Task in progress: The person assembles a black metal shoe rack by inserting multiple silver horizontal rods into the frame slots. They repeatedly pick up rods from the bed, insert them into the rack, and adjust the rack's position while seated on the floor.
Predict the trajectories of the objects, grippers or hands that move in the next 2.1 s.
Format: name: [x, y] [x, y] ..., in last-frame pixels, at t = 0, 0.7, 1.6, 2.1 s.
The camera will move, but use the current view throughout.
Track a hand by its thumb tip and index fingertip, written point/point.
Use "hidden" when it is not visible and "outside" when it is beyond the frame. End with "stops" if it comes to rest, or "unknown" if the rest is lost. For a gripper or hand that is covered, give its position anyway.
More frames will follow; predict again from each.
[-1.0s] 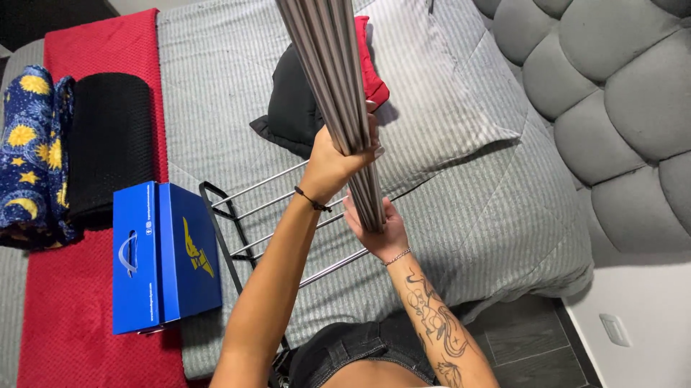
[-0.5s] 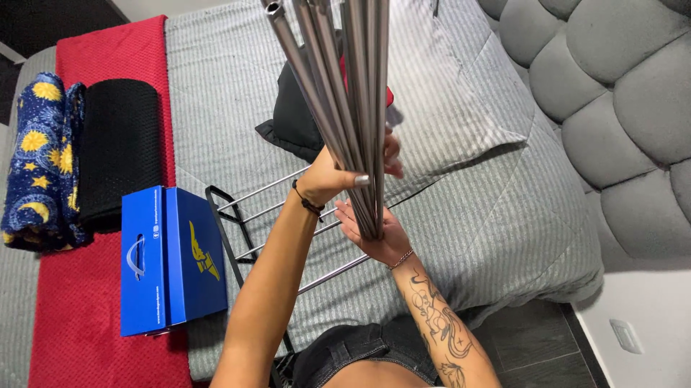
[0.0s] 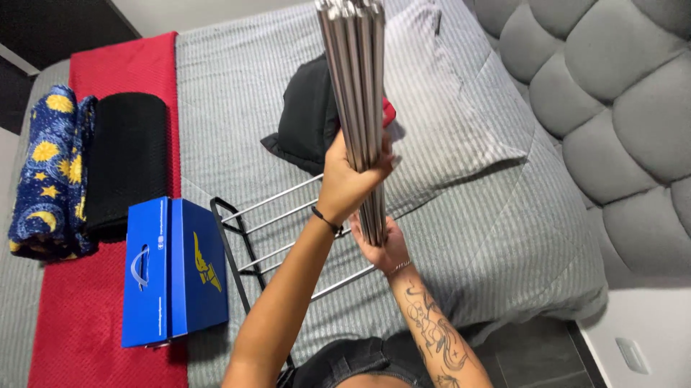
bundle of silver metal rods: [363, 129] [377, 152] [375, 182] [373, 188]
left hand: [395, 159]/[379, 126] [397, 182]/[389, 155] [391, 205]/[386, 190] [390, 209]/[385, 198]
right hand: [378, 215]/[361, 206] [377, 222]/[361, 218] [382, 231]/[368, 230] unknown

